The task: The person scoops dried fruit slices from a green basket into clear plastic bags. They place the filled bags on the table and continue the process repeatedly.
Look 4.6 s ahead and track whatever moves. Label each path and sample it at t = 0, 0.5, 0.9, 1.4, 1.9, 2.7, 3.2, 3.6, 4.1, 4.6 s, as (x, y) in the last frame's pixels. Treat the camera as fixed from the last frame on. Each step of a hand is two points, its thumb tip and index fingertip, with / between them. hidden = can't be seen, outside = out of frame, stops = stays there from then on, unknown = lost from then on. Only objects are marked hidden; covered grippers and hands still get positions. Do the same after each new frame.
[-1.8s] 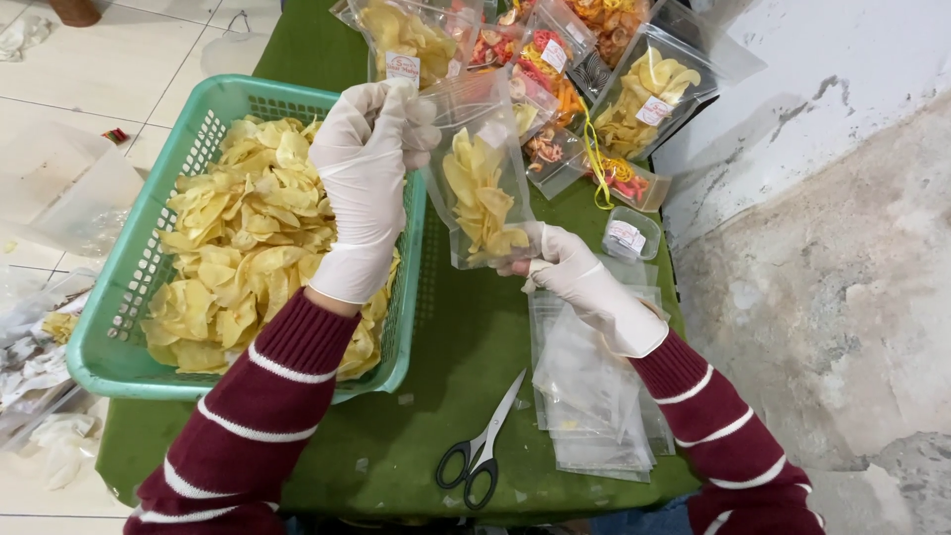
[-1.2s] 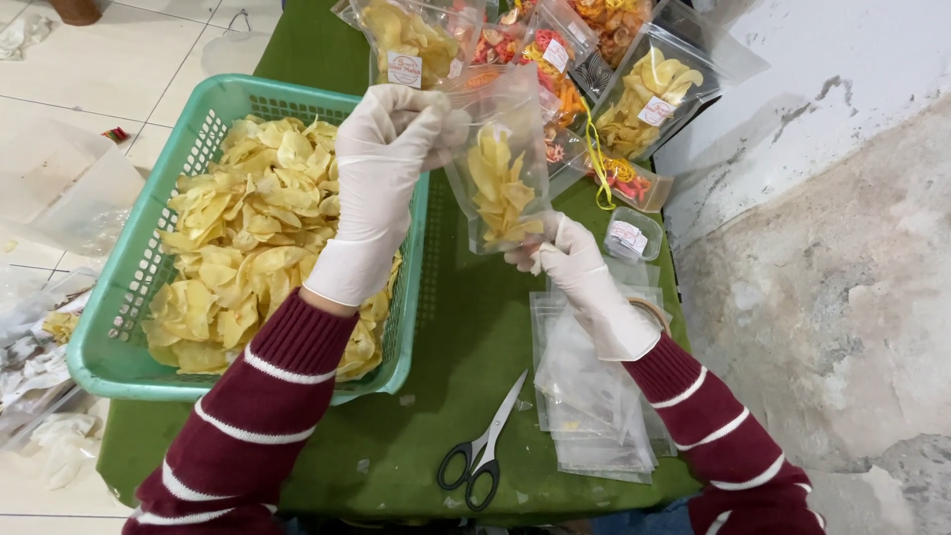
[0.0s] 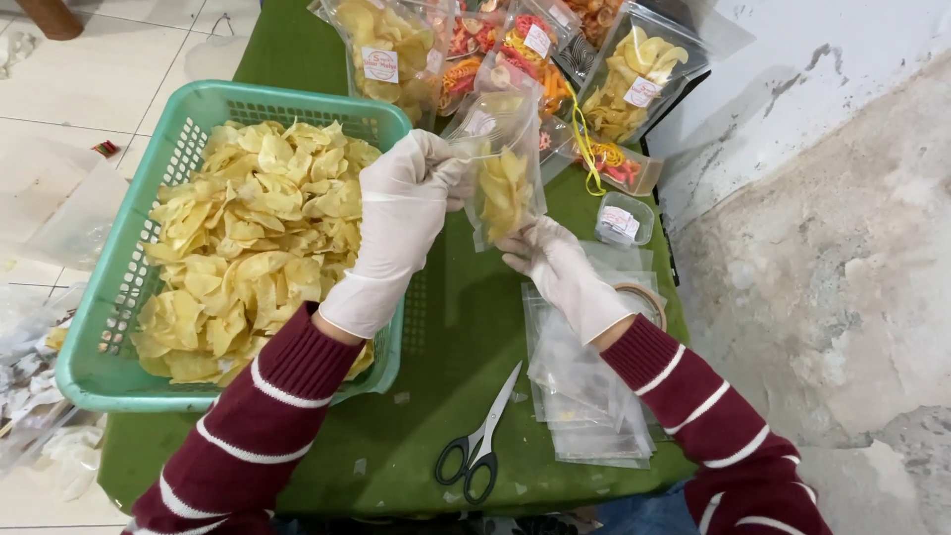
clear plastic pouch of yellow slices: (504, 171) (497, 163) (500, 165) (496, 212) (539, 200) (521, 199) (520, 208) (538, 182) (531, 192) (583, 180)
left hand: (459, 158)/(457, 161) (449, 136)/(440, 147) (450, 142)/(445, 148) (470, 172)/(471, 166) (527, 159)/(511, 133) (490, 176)/(487, 158) (502, 181)/(497, 176) (479, 173)/(492, 161) (454, 172)/(474, 174) (509, 189)/(522, 222)
right hand: (525, 233)/(521, 224) (522, 234)/(533, 221) (527, 246)/(533, 226) (551, 191)/(549, 162) (565, 177)/(570, 180) (557, 181)/(555, 186) (548, 187)/(555, 189) (588, 163)/(589, 175) (575, 177)/(567, 180) (652, 129)/(652, 145)

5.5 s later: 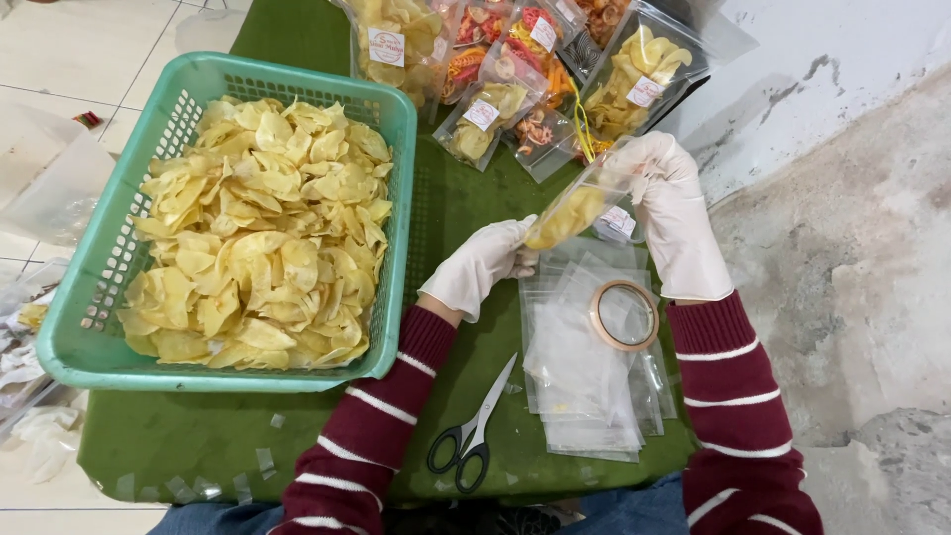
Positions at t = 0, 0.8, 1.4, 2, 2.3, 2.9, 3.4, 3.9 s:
clear plastic pouch of yellow slices: (578, 204) (572, 207) (596, 153) (550, 165) (553, 166) (562, 166) (558, 172) (580, 166)
left hand: (544, 214)/(535, 230) (531, 218)/(537, 237) (527, 189)/(528, 203) (494, 194)/(497, 200) (494, 194)/(502, 201) (483, 178)/(516, 194) (505, 191)/(509, 207) (496, 179)/(447, 134)
right hand: (621, 154)/(617, 164) (602, 160)/(598, 170) (681, 121)/(664, 132) (618, 139)/(609, 147) (614, 139)/(607, 144) (634, 134)/(620, 141) (632, 138)/(614, 146) (660, 129)/(643, 141)

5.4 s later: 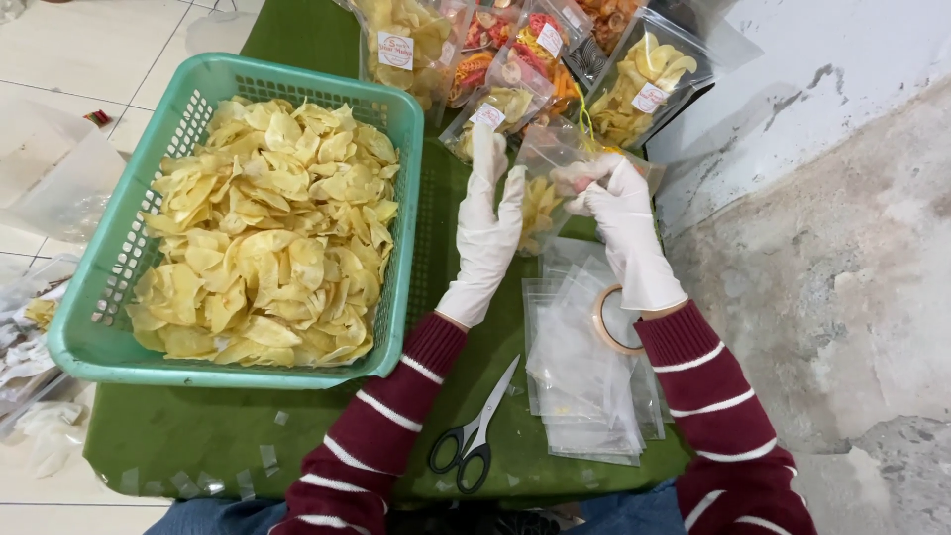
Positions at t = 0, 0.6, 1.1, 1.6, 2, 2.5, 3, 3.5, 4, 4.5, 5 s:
clear plastic pouch of yellow slices: (544, 190) (543, 206) (526, 218) (509, 229) (508, 225) (496, 229) stops
handful of yellow dried slices: hidden hidden hidden hidden hidden hidden hidden hidden (514, 160) (502, 188) (492, 210)
left hand: (520, 168)/(481, 120) (525, 182)/(534, 151) (610, 143)/(603, 60) (348, 224)/(358, 166) (353, 252)/(374, 181) (348, 234)/(383, 180) (346, 212)/(363, 183) (374, 182)/(391, 176) (496, 152)/(509, 141) (533, 162)/(551, 140) (499, 192)/(503, 183)
right hand: (571, 182)/(581, 175) (535, 203)/(551, 196) (559, 207)/(537, 193) (511, 224)/(531, 214) (512, 217)/(532, 211) (497, 220)/(511, 215) (502, 212)/(519, 213) (505, 205)/(521, 205) (498, 213)/(515, 214) (506, 213)/(517, 205) (502, 195)/(514, 190)

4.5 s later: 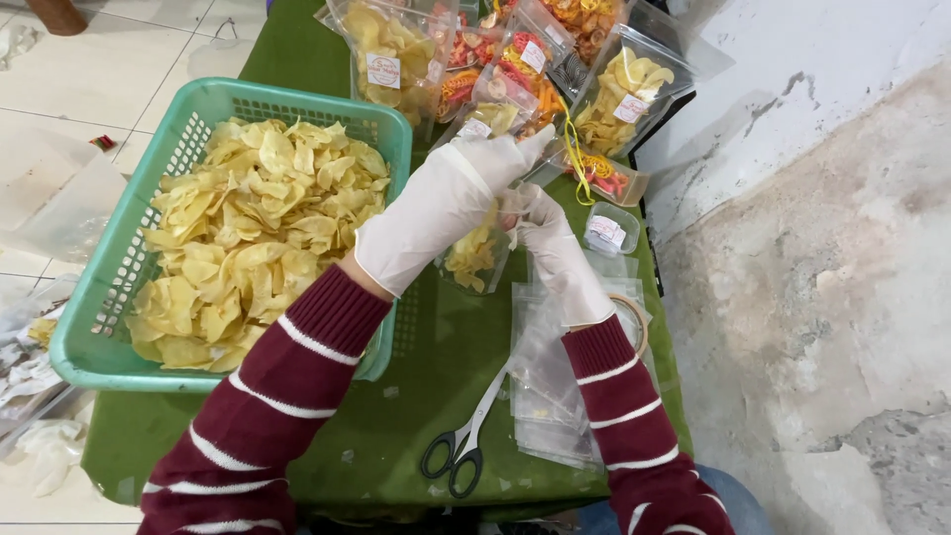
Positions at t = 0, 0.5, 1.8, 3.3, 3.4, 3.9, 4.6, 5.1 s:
clear plastic pouch of yellow slices: (475, 247) (474, 240) (473, 214) (476, 227) (476, 225) (472, 218) (468, 218) (466, 213)
handful of yellow dried slices: (483, 196) (476, 218) hidden hidden hidden hidden hidden hidden
left hand: (513, 170)/(529, 149) (482, 200)/(485, 191) (347, 264)/(366, 220) (468, 158)/(485, 164) (470, 164)/(485, 165) (491, 156)/(478, 138) (451, 183)/(451, 183) (455, 194)/(453, 191)
right hand: (490, 220)/(501, 213) (484, 203)/(495, 198) (515, 199)/(514, 201) (523, 219)/(508, 201) (522, 223)/(507, 202) (504, 200)/(508, 199) (499, 199)/(509, 190) (512, 186)/(506, 193)

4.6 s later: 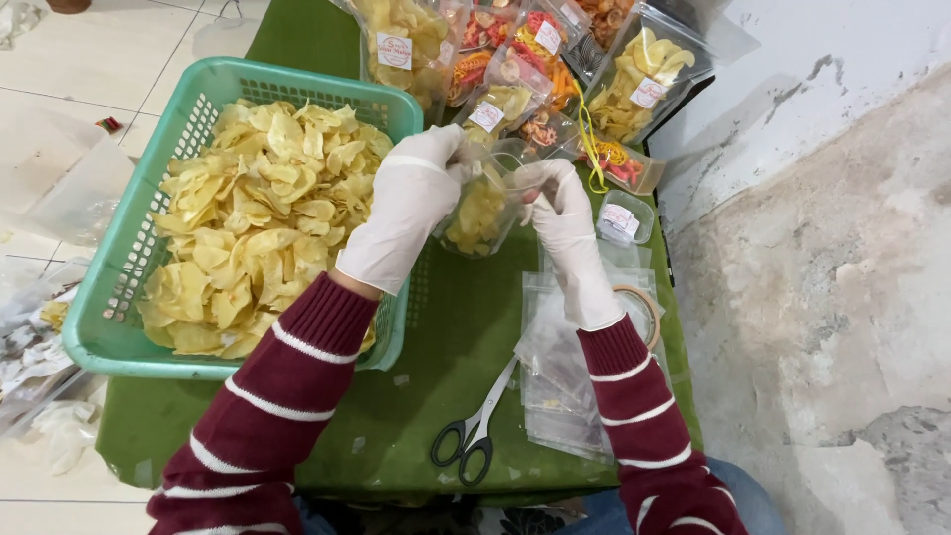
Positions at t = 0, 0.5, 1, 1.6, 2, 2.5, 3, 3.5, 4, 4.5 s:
clear plastic pouch of yellow slices: (481, 204) (479, 199) (490, 217) (489, 207) (507, 197) (496, 199) (501, 181) (508, 170) (506, 179) (492, 197)
left hand: (464, 168)/(464, 168) (468, 179)/(466, 176) (478, 190)/(476, 188) (466, 192)/(474, 195) (462, 161)/(464, 148) (471, 172)/(472, 154) (479, 175)/(473, 172) (473, 178)/(463, 179) (486, 192)/(473, 188) (475, 189)/(465, 182)
right hand: (514, 184)/(524, 176) (527, 171)/(521, 179) (538, 175)/(528, 181) (534, 176)/(531, 189) (565, 160)/(552, 171) (544, 177)/(537, 183) (518, 196)/(526, 192) (525, 183)/(537, 191) (517, 190)/(529, 199) (526, 187)/(530, 187)

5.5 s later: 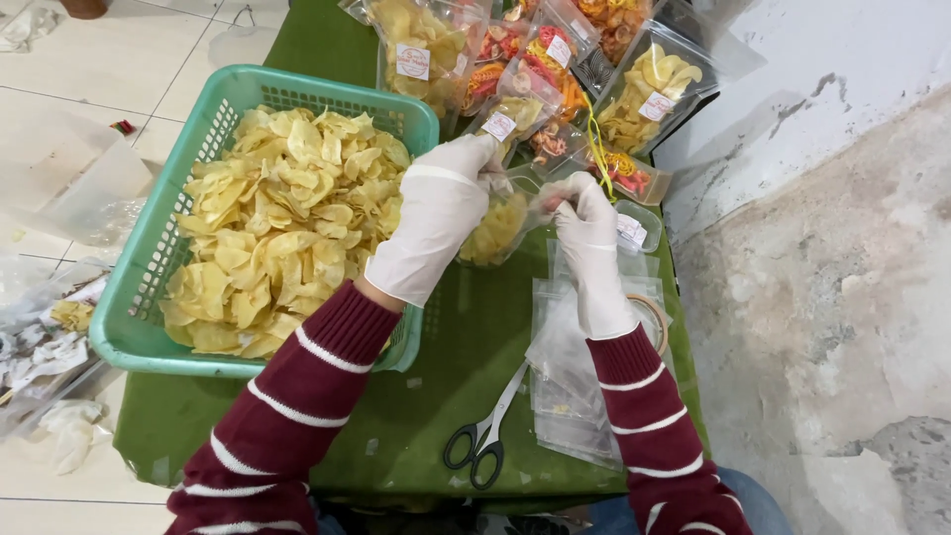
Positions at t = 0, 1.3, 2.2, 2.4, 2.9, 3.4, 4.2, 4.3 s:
clear plastic pouch of yellow slices: (498, 218) (483, 221) (486, 226) (486, 228) (487, 228) (488, 226) (520, 204) (501, 223)
handful of yellow dried slices: hidden hidden (510, 165) (510, 190) hidden hidden hidden hidden
left hand: (500, 180)/(491, 178) (361, 201)/(359, 200) (504, 150)/(514, 133) (528, 176)/(522, 151) (520, 174)/(535, 138) (506, 183)/(515, 164) (525, 145)/(547, 104) (522, 149)/(536, 114)
right hand: (545, 188)/(550, 194) (525, 208)/(523, 212) (541, 219)/(532, 214) (524, 208)/(526, 215) (524, 207)/(526, 214) (529, 205)/(530, 209) (581, 219)/(567, 190) (567, 228)/(545, 208)

